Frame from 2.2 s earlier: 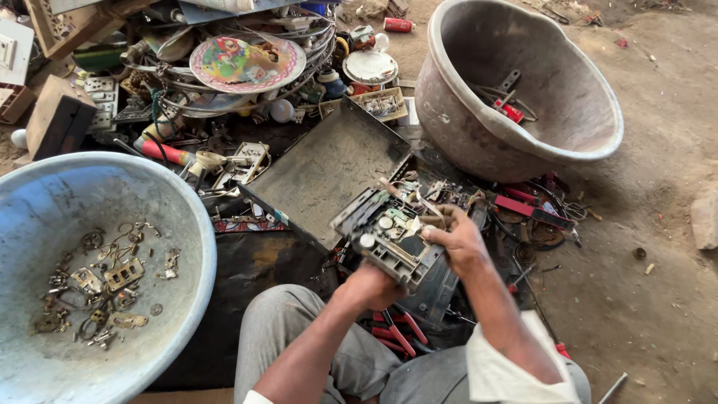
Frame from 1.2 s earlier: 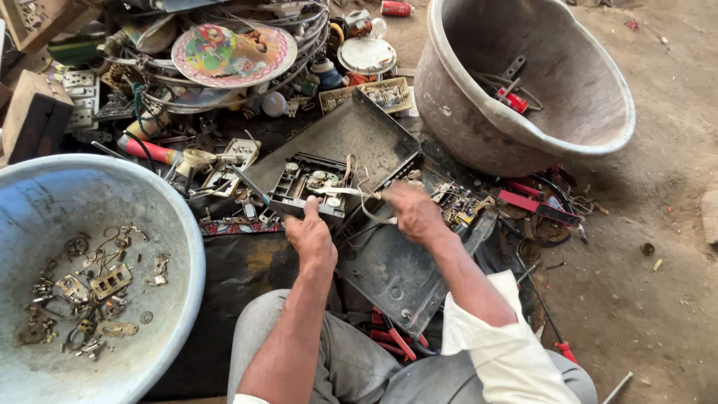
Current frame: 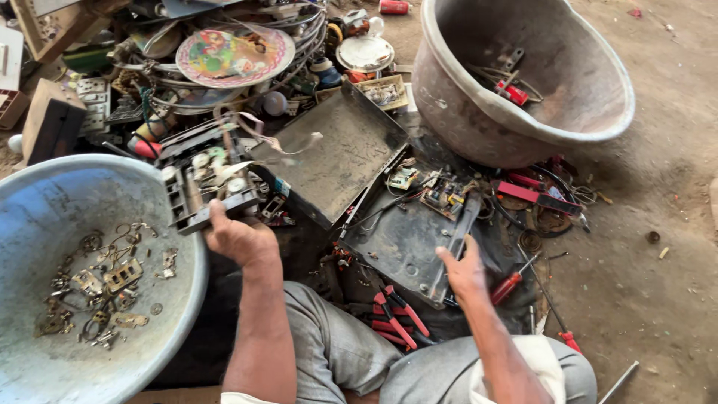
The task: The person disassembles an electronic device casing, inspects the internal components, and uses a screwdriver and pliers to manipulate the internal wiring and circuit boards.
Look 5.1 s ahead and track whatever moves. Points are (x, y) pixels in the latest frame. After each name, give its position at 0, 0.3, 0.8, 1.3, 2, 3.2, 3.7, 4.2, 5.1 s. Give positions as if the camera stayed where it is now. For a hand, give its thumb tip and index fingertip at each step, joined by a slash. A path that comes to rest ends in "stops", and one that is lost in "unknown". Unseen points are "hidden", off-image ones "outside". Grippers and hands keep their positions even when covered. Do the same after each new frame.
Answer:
disc drive mechanism: (209, 180) (195, 175) (249, 166) stops
open grey metal device casing: (370, 196) (372, 194) (367, 206) (369, 203) (373, 196) (369, 198) (373, 193) (367, 193) (352, 180)
left hand: (215, 202)/(212, 195) (205, 177)/(194, 177) (306, 180)/(271, 190) (293, 181)/(292, 189) (300, 183)/(297, 187) (294, 179)/(295, 186) (299, 174)/(297, 186) (320, 202)/(291, 208) (340, 203)/(346, 176)
right hand: (440, 246)/(461, 229) (443, 251)/(444, 240) (395, 292)/(401, 279) (404, 229)/(408, 205) (399, 214)/(395, 178) (390, 202)/(394, 184) (440, 209)/(461, 208) (447, 219)/(462, 235) (434, 231)/(446, 227)

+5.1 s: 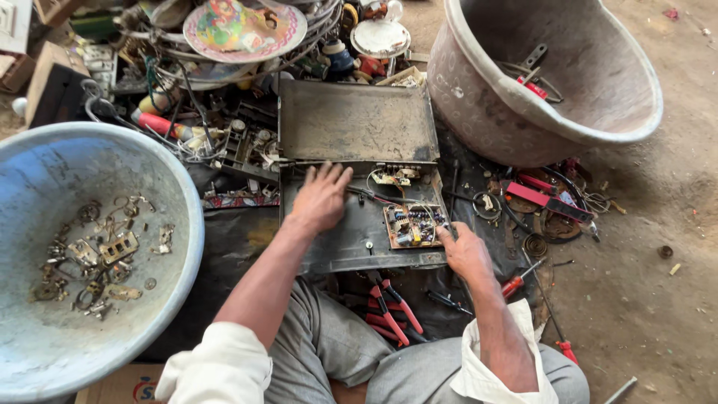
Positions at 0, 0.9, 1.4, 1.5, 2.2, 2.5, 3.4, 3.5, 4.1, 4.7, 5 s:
large red-handled cutting pliers: (379, 319) (379, 319) (379, 319) (379, 319) (377, 329) (375, 334) (448, 292) (431, 290) (430, 281) stops
red and black handled pliers: (388, 303) (388, 303) (387, 294) (382, 295) (371, 307) (368, 310) (378, 306) stops
left hand: (345, 192)/(353, 164) (406, 219)/(389, 199) (405, 208)/(409, 201) (414, 217)/(411, 208) (420, 213)/(418, 210) (430, 206)/(412, 210) (423, 215)/(411, 214) (423, 211)/(411, 213) (420, 216)/(411, 218) stops
right hand: (439, 227)/(451, 224) (465, 214)/(467, 208) (388, 322)/(403, 302) (391, 322)/(402, 294) (374, 333)/(393, 343) (380, 357)/(383, 349) (437, 351)/(432, 325) (434, 348)/(419, 317) (440, 331)/(420, 304) (453, 331)/(428, 303) (428, 314)/(427, 304)

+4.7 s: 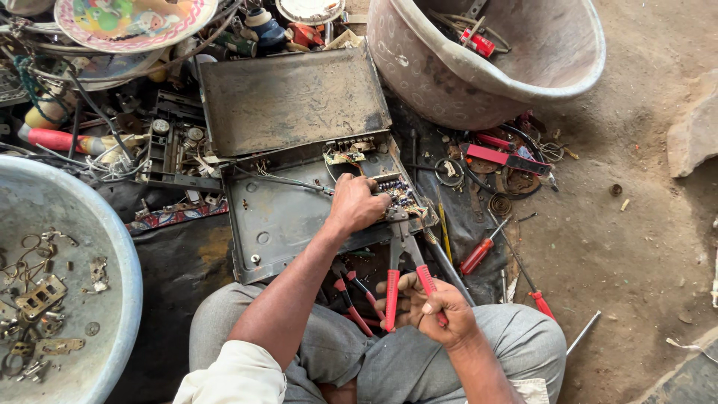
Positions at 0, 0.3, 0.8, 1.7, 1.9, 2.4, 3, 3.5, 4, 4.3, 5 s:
large red-handled cutting pliers: (406, 265) (403, 264) (404, 262) (421, 262) (405, 249) (406, 250) (390, 191) (377, 148) (378, 139) (390, 148) (365, 223)
grey cable with small connector: (292, 181) (292, 181) (292, 181) (292, 181) (292, 181) (272, 163) (310, 151) (296, 151) (288, 163) (281, 170) (211, 208)
left hand: (384, 198)/(374, 192) (384, 196)/(373, 194) (378, 187)/(375, 192) (375, 201)/(373, 196) (375, 197)/(371, 185) (213, 132)/(222, 126) (311, 158)/(311, 155) (320, 147)/(319, 145) (332, 150)/(333, 151) (328, 150)/(333, 158) (184, 140)/(190, 172)
right hand: (430, 308)/(402, 284) (404, 294)/(401, 283) (392, 282)/(409, 282) (422, 296)/(415, 297) (420, 271)/(411, 273) (416, 271)/(407, 273) (411, 220)/(403, 215) (403, 166)/(393, 165) (400, 149)/(395, 154) (411, 168)/(400, 167) (394, 258)/(379, 248)

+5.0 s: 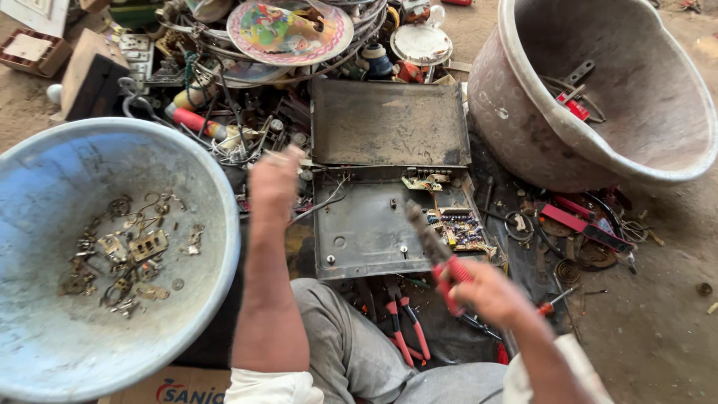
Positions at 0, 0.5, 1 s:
large red-handled cutting pliers: (438, 256) (420, 244) (386, 210)
grey cable with small connector: (312, 209) (338, 182) (325, 171)
left hand: (298, 145)/(294, 173) (342, 194)/(333, 192) (327, 173)/(322, 174)
right hand: (457, 297)/(442, 283) (436, 286)/(423, 274) (400, 222)/(388, 221)

